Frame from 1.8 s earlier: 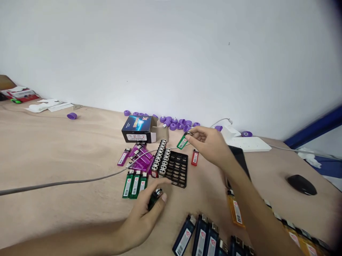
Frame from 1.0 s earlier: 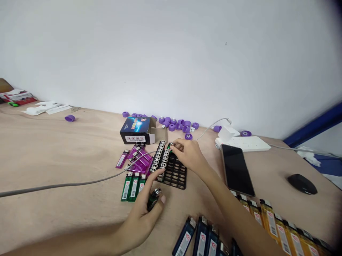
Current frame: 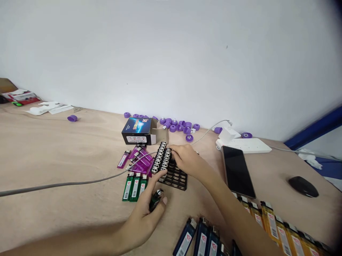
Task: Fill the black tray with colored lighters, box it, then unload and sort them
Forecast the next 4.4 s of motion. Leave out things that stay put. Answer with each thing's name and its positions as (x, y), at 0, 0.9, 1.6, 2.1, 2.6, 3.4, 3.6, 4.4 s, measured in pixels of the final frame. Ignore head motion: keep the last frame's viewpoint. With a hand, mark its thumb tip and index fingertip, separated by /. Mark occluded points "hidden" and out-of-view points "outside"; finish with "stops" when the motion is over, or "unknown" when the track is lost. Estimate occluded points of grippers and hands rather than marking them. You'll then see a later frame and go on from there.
green lighter: (156, 200) (156, 208) (174, 148) (173, 150) (172, 149) hidden hidden hidden
green lighter: (143, 186) (143, 186) (143, 186) (143, 186) (143, 186) (143, 186) (143, 186) (142, 213)
left hand: (165, 193)/(165, 171) (152, 181)/(172, 209) (163, 192)/(178, 211) (167, 195)/(179, 213) (169, 198)/(177, 215) (151, 218)/(154, 215) (135, 209)/(146, 180) (135, 228)/(150, 190)
right hand: (173, 151)/(167, 154) (167, 201)/(166, 201) (178, 145)/(176, 149) (176, 147)/(175, 152) (173, 146)/(173, 152) (187, 139)/(178, 140) (188, 137)/(181, 139) (180, 148)/(174, 150)

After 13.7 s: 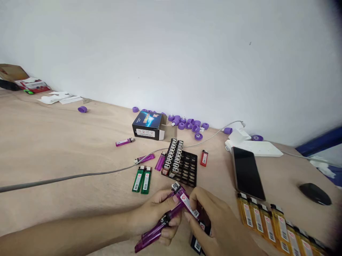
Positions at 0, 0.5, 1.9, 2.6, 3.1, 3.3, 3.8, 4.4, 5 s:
purple lighter: (187, 203) (194, 206) (183, 173) (182, 174) stops
purple lighter: (172, 213) (174, 216) (179, 218) (178, 214) (175, 213) (180, 208) (181, 208) (201, 167) (189, 165)
purple lighter: hidden (176, 196) (177, 202) (175, 198) (171, 195) (173, 193) (171, 188) (178, 197) (178, 198)
purple lighter: (150, 238) (150, 241) (149, 245) (150, 243) (149, 239) (148, 238) (149, 237) (155, 240) (156, 240)
left hand: (182, 194)/(180, 206) (184, 200)/(184, 208) (186, 204)/(181, 211) (185, 198)/(181, 210) (182, 195)/(176, 210) (180, 190)/(177, 207) (179, 187)/(175, 199) (182, 199)/(177, 211) (183, 199)/(179, 212)
right hand: (194, 209)/(194, 215) (186, 203)/(189, 203) (183, 167)/(187, 164) (182, 174)/(181, 171) (182, 192)/(185, 196) (187, 210)/(192, 209) (172, 212)/(168, 215) (199, 160)/(198, 163) (188, 164)/(184, 167)

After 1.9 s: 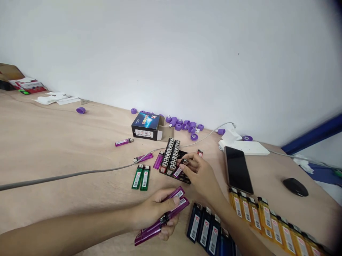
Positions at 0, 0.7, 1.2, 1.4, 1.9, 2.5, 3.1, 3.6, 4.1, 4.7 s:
purple lighter: (176, 208) (175, 205) (172, 204) (177, 200) (178, 200) (195, 164) (185, 163) (181, 165) stops
purple lighter: (175, 195) (173, 191) (169, 189) (171, 187) (169, 183) (175, 191) (176, 191) (175, 193) (180, 196) (199, 174)
purple lighter: (149, 233) (150, 231) (149, 228) (149, 227) (149, 226) (155, 229) (156, 228) (154, 228) (154, 227) (162, 228)
left hand: (183, 196)/(178, 204) (182, 190)/(178, 202) (178, 188)/(173, 203) (177, 183)/(175, 200) (176, 181)/(173, 193) (179, 191)/(174, 204) (180, 191)/(176, 205) (179, 196)/(176, 205) (177, 195)/(178, 210) (168, 223)/(183, 204)
right hand: (180, 163)/(183, 161) (179, 171)/(178, 169) (179, 186)/(182, 190) (183, 202)/(188, 201) (170, 204)/(166, 206) (194, 158)/(193, 160) (184, 161)/(180, 164) (187, 164)/(178, 158) (178, 201)/(176, 202) (199, 180)/(198, 179)

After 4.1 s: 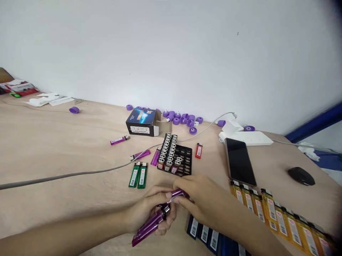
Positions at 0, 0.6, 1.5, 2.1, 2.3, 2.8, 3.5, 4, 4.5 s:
purple lighter: (177, 193) (197, 169) (223, 150) (222, 154) (221, 156) (194, 158) (182, 155) (180, 155) (178, 157)
purple lighter: (150, 228) (159, 227) (162, 209) (174, 238) (175, 230) (168, 183) (168, 187) stops
left hand: (174, 193)/(176, 207) (166, 222)/(181, 201) (172, 202)/(180, 203) (176, 234)/(194, 220) (183, 236)/(195, 215) (171, 185)/(178, 157) (171, 186)/(175, 157) stops
right hand: (176, 199)/(174, 200) (197, 176)/(196, 175) (220, 139)/(215, 150) (217, 142)/(215, 154) (216, 142)/(216, 151) (192, 152)/(196, 154) (184, 156)/(181, 154) (184, 158)/(177, 152) (183, 161)/(173, 151)

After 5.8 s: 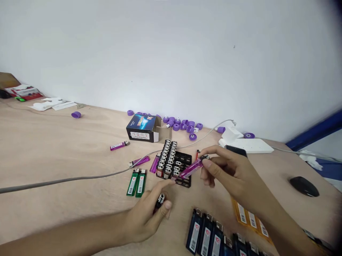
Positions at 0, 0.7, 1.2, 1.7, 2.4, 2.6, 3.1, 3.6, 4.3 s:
purple lighter: (191, 168) (189, 170) (187, 158) (181, 161) stops
purple lighter: (160, 203) (160, 200) (171, 186) (170, 190) (167, 195) (162, 193) (166, 205) (201, 157) (185, 155)
left hand: (169, 202)/(174, 183) (169, 199)/(174, 183) (170, 190)/(176, 161) (169, 192)/(174, 162) (168, 200)/(175, 172) (168, 189)/(170, 172) (179, 226)/(166, 225) (172, 226)/(185, 220) (173, 193)/(183, 175)
right hand: (201, 160)/(198, 160) (195, 162)/(195, 164) (192, 155)/(190, 155) (184, 162)/(179, 162) (188, 164)/(180, 165) (182, 183)/(176, 184) (169, 204)/(163, 207) (207, 146)/(207, 145) (188, 152)/(185, 148)

